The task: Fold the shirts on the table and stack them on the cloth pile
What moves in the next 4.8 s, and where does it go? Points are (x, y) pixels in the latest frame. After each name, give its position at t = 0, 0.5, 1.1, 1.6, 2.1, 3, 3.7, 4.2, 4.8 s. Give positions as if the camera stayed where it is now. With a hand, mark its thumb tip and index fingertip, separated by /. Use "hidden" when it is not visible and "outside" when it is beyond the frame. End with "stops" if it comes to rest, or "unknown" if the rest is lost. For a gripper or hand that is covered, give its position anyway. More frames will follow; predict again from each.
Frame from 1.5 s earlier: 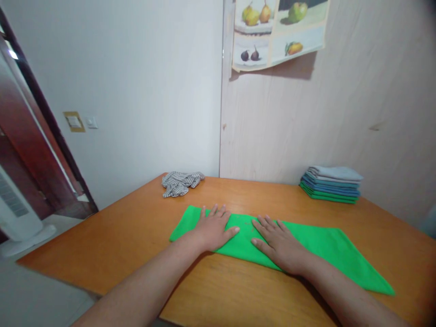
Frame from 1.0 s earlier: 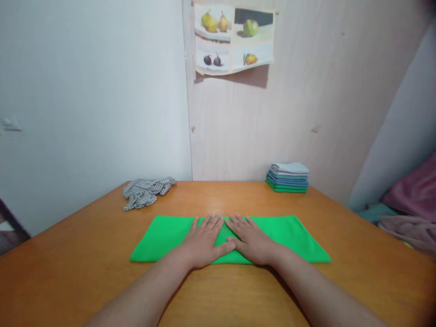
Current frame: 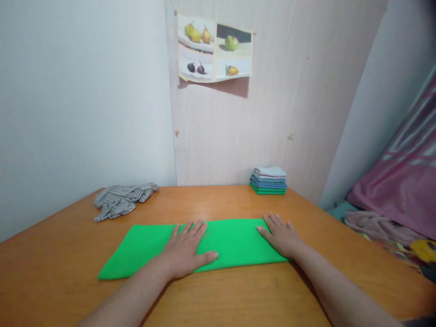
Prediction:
bright green shirt: (208, 244) (208, 244) (208, 244) (208, 244) (208, 244) (215, 250) stops
left hand: (214, 255)/(207, 225) (213, 256)/(206, 225) (214, 258)/(207, 226) (193, 238)/(185, 224) (176, 228)/(172, 222) (136, 228)/(124, 242) (139, 229)/(130, 236) (134, 234)/(127, 240) (154, 221)/(152, 211)

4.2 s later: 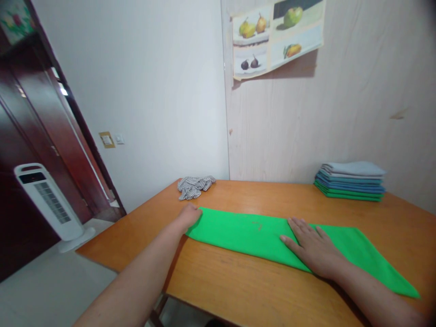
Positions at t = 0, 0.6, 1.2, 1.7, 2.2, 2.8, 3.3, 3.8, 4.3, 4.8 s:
bright green shirt: (270, 239) (274, 239) (278, 239) stops
left hand: (202, 211)/(198, 214) (216, 204)/(214, 196) (247, 223)/(246, 213) (236, 202)/(236, 208) (252, 224)/(251, 212) (260, 235)/(253, 215) (266, 230)/(258, 214) (273, 243)/(263, 218) (273, 245)/(265, 220) unknown

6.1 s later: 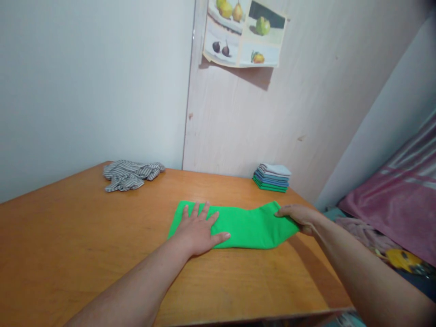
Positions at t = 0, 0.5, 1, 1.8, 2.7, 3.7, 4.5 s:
bright green shirt: (232, 227) (221, 226) (217, 228) (216, 228) (217, 227) (229, 256) (235, 255)
left hand: (229, 235)/(219, 214) (231, 236)/(219, 214) (231, 237)/(220, 214) (226, 229)/(220, 213) (216, 218)/(212, 202) (203, 252)/(197, 249) (229, 276)/(231, 248)
right hand: (274, 215)/(272, 214) (239, 215)/(238, 207) (238, 205)/(237, 210) (223, 221)/(221, 211) (220, 224)/(221, 211) (233, 217)/(228, 208) (245, 281)/(235, 258)

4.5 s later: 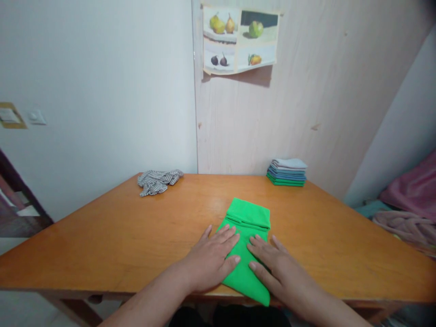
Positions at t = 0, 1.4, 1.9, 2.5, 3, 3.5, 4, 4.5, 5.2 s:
bright green shirt: (245, 243) (246, 242) (239, 256) (240, 259) (235, 259) (237, 255) stops
left hand: (240, 260)/(242, 238) (246, 307)/(237, 250) (247, 300)/(241, 254) (240, 288)/(234, 251) (196, 264)/(204, 231) (251, 310)/(250, 252) (236, 267)/(241, 246) (229, 282)/(249, 258) (235, 286)/(249, 260)
right hand: (255, 265)/(246, 247) (260, 207)/(262, 205) (263, 280)/(252, 271) (268, 279)/(249, 258) (269, 287)/(244, 268) (264, 284)/(243, 260) (265, 264)/(262, 233) (265, 250)/(261, 246) (264, 244)/(265, 251)

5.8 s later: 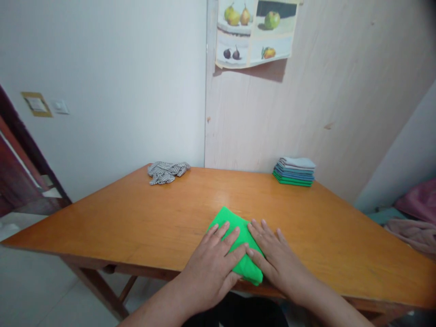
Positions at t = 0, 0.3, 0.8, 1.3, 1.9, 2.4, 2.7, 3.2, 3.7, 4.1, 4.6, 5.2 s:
bright green shirt: (237, 244) (239, 244) (247, 241) (246, 244) (248, 245) (248, 244) (247, 244) (248, 243) (248, 242) stops
left hand: (238, 276)/(250, 250) (219, 255)/(229, 232) (226, 270)/(227, 236) (210, 238)/(213, 224) (225, 227)/(227, 227) (225, 223)/(230, 222) (224, 230)/(221, 229) (224, 225)/(229, 222) (221, 219)/(227, 218) (221, 215)/(225, 213) (237, 200)/(237, 200) (241, 232)/(231, 213)
right hand: (250, 255)/(246, 227) (254, 250)/(251, 225) (258, 244)/(247, 228) (240, 226)/(240, 212) unknown

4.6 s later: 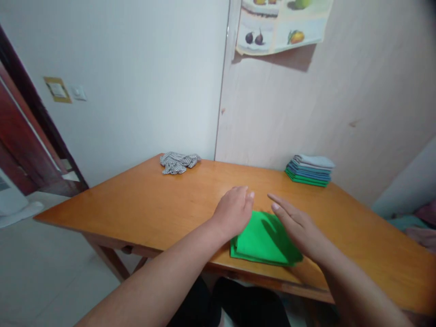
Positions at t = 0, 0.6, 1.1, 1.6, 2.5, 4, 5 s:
left hand: (253, 195)/(252, 195) (254, 227)/(243, 207) (267, 234)/(251, 208) (274, 255)/(258, 213) (277, 260)/(268, 216) (281, 249)/(266, 216) (278, 240)/(266, 216)
right hand: (273, 208)/(266, 195) (305, 235)/(293, 230) (296, 244)/(286, 241) (298, 247)/(290, 247) (275, 218)/(272, 220) (305, 248)/(295, 241) (304, 255)/(291, 243)

